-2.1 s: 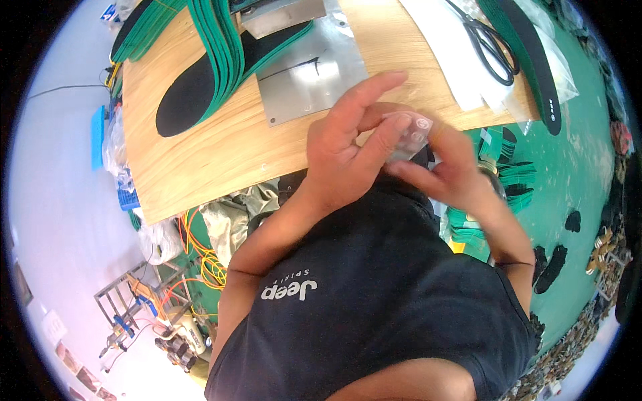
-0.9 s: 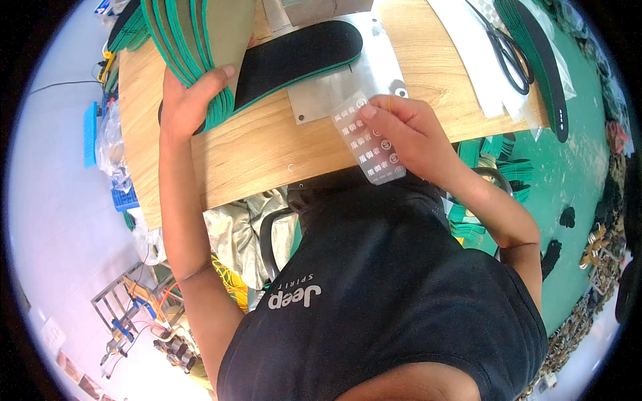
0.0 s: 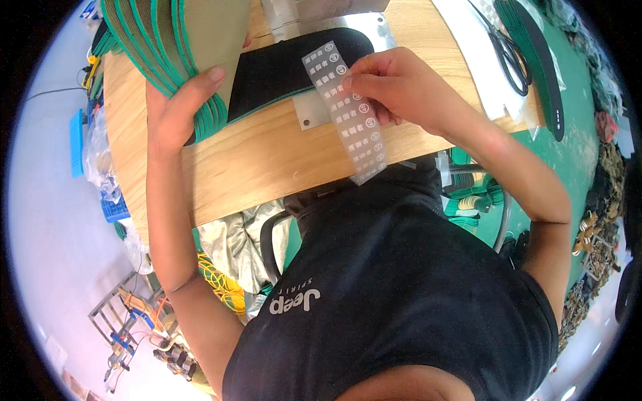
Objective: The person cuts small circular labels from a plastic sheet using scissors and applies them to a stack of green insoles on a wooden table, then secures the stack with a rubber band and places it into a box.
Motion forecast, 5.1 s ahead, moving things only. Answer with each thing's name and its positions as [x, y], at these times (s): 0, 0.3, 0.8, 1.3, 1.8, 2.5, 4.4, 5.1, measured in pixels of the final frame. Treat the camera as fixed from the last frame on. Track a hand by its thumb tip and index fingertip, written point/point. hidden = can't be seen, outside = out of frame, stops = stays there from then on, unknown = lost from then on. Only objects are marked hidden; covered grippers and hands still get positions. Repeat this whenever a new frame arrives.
clear plastic label strip: [348, 112] [364, 105] [360, 103] [357, 107] [358, 106] [352, 99] [353, 101] [352, 107]
stack of green and black insoles: [201, 75] [204, 68] [204, 69] [210, 68] [213, 71] [211, 54] [215, 56] [236, 52]
left hand: [214, 74]/[217, 30] [216, 73]/[219, 32] [211, 78]/[202, 35] [223, 75]/[213, 39] [221, 80]/[216, 45] [224, 59]/[219, 36] [231, 62]/[236, 37] [260, 69]/[241, 25]
right hand: [348, 81]/[348, 92] [360, 72]/[365, 88] [370, 74]/[372, 94] [364, 77]/[368, 96] [364, 75]/[372, 98] [358, 64]/[366, 90] [357, 69]/[368, 91] [356, 63]/[365, 88]

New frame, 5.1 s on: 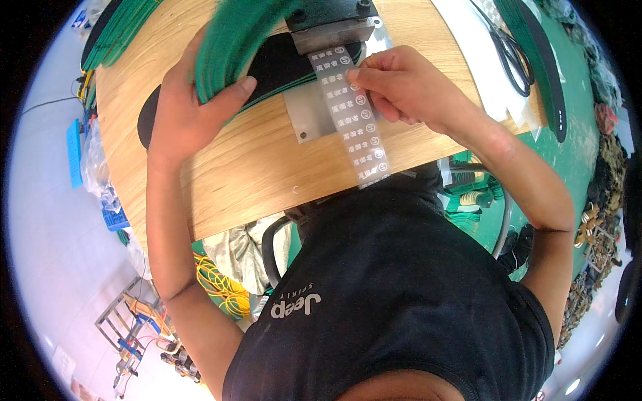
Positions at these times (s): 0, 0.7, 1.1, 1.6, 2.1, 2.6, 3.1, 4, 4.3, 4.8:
clear plastic label strip: [350, 116] [357, 113] [359, 104] [352, 104] [351, 105] [352, 105] [351, 113] [351, 108] [347, 107] [343, 107]
stack of green and black insoles: [226, 65] [251, 55] [210, 58] [184, 73] [184, 70] [187, 69] [242, 60] [184, 70] [177, 72] [181, 74]
left hand: [252, 82]/[230, 35] [265, 90]/[244, 44] [225, 80]/[216, 58] [193, 75]/[173, 53] [196, 74]/[180, 56] [200, 74]/[184, 53] [251, 84]/[220, 31] [203, 77]/[190, 60] [190, 76]/[170, 54] [194, 75]/[178, 55]
right hand: [352, 70]/[363, 96] [372, 92]/[373, 114] [370, 54]/[377, 83] [348, 65]/[365, 92] [346, 67]/[363, 93] [347, 66]/[364, 93] [349, 69]/[362, 93] [355, 58]/[366, 82] [345, 65]/[357, 90] [342, 68]/[357, 92]

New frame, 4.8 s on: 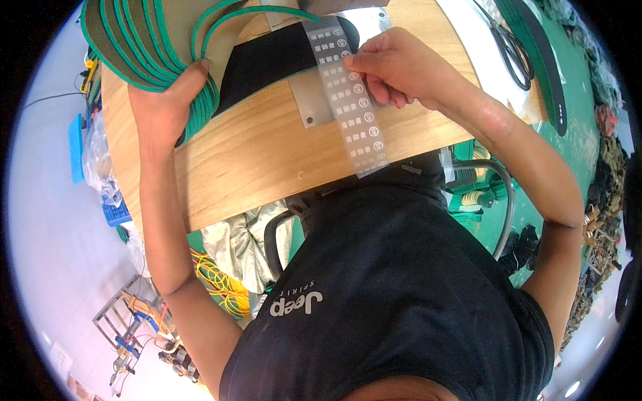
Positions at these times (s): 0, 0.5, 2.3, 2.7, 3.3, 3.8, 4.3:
clear plastic label strip: [348, 98] [350, 106] [446, 65] stops
stack of green and black insoles: [189, 60] [192, 60] [174, 61] [142, 90] [176, 232] [170, 157] [149, 134]
stack of green and black insoles: [540, 52] [540, 52] [558, 75] [609, 124] [141, 217] [201, 175] [183, 151]
left hand: [202, 61]/[187, 42] [202, 64]/[185, 44] [159, 101]/[139, 59] [130, 162]/[104, 130] [144, 218]/[116, 221] [101, 223]/[95, 170] [183, 219]/[111, 183]
right hand: [348, 58]/[363, 82] [346, 59]/[363, 85] [539, 57]/[537, 48] [576, 121]/[574, 81] [167, 285]/[133, 217] [223, 159]/[168, 107] [191, 143]/[140, 94]

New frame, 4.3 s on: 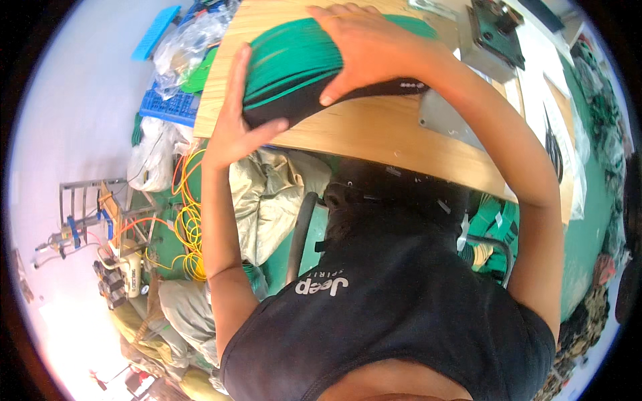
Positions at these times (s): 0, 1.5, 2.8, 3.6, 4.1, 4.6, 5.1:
stack of green and black insoles: [311, 42] [428, 278] [610, 125] [561, 260] hidden hidden hidden
stack of green and black insoles: [321, 75] [504, 322] hidden [554, 276] hidden hidden hidden
thin yellow rubber band: hidden [563, 188] [614, 222] [578, 267] hidden hidden hidden
left hand: [278, 122]/[240, 47] [540, 68]/[505, 52] [610, 138]/[597, 109] [542, 222]/[564, 196] [547, 227]/[560, 196] [555, 223]/[567, 200] outside
right hand: [330, 76]/[321, 14] [484, 306]/[537, 253] [602, 228]/[606, 221] [569, 293]/[571, 276] unknown

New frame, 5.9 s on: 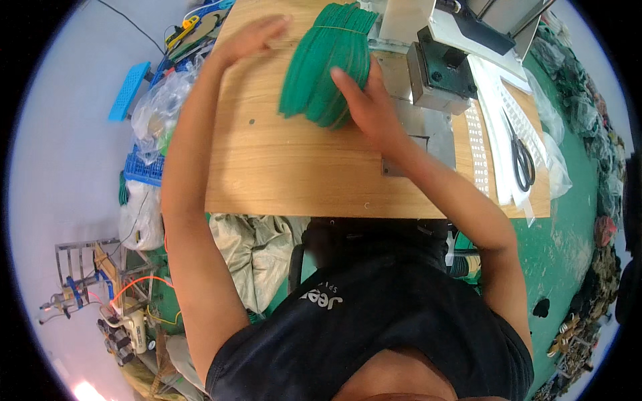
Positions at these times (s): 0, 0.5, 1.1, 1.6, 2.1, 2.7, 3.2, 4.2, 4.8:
stack of green and black insoles: [343, 68] [320, 117] [340, 101] [329, 105] [335, 116] [371, 120] [310, 184] [336, 172] [366, 172]
stack of green and tan insoles: [311, 60] [290, 130] [276, 144] [279, 140] [275, 140] [274, 38] hidden hidden hidden
thin yellow rubber band: [339, 29] hidden hidden [305, 67] hidden hidden hidden hidden hidden
left hand: [291, 21]/[290, 20] [287, 86]/[252, 53] [288, 104]/[268, 65] [300, 98]/[284, 68] [291, 97]/[261, 63] [250, 17]/[246, 18] [280, 226]/[286, 155] [281, 206]/[257, 159] [297, 176]/[284, 129]
right hand: [337, 84]/[357, 56] [314, 141]/[349, 75] [348, 122]/[364, 66] [316, 139]/[333, 75] [324, 112]/[326, 65] [378, 157]/[401, 109] [329, 208]/[312, 156] [394, 186]/[399, 131] [425, 174]/[434, 147]

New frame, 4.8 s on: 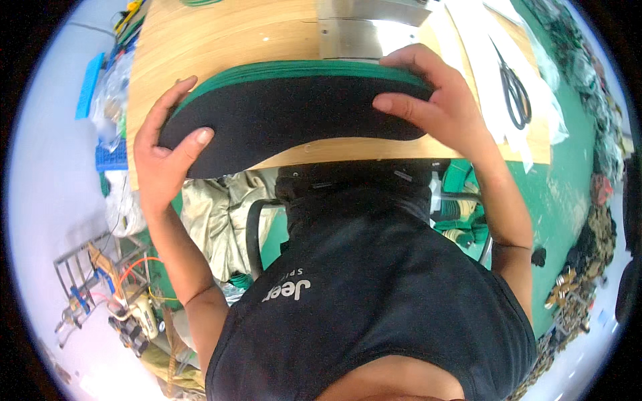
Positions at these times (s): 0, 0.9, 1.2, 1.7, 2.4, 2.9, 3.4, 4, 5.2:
stack of green and black insoles: [299, 108] [334, 85] [327, 87] [323, 84] [317, 64] [296, 33] [296, 38] stops
left hand: [210, 130]/[192, 81] [205, 98]/[212, 60] [246, 142]/[221, 66] [241, 142]/[217, 70] [236, 118]/[204, 43] [227, 80]/[202, 23] [226, 84]/[199, 25] [224, 87]/[187, 23] [186, 71]/[191, 45]
right hand: [377, 102]/[388, 67] [414, 98]/[424, 58] [400, 123]/[421, 62] [410, 122]/[425, 64] [410, 94]/[419, 40] [395, 49]/[405, 22] [401, 54]/[401, 19] [401, 56]/[403, 19] [419, 3]/[433, 10]

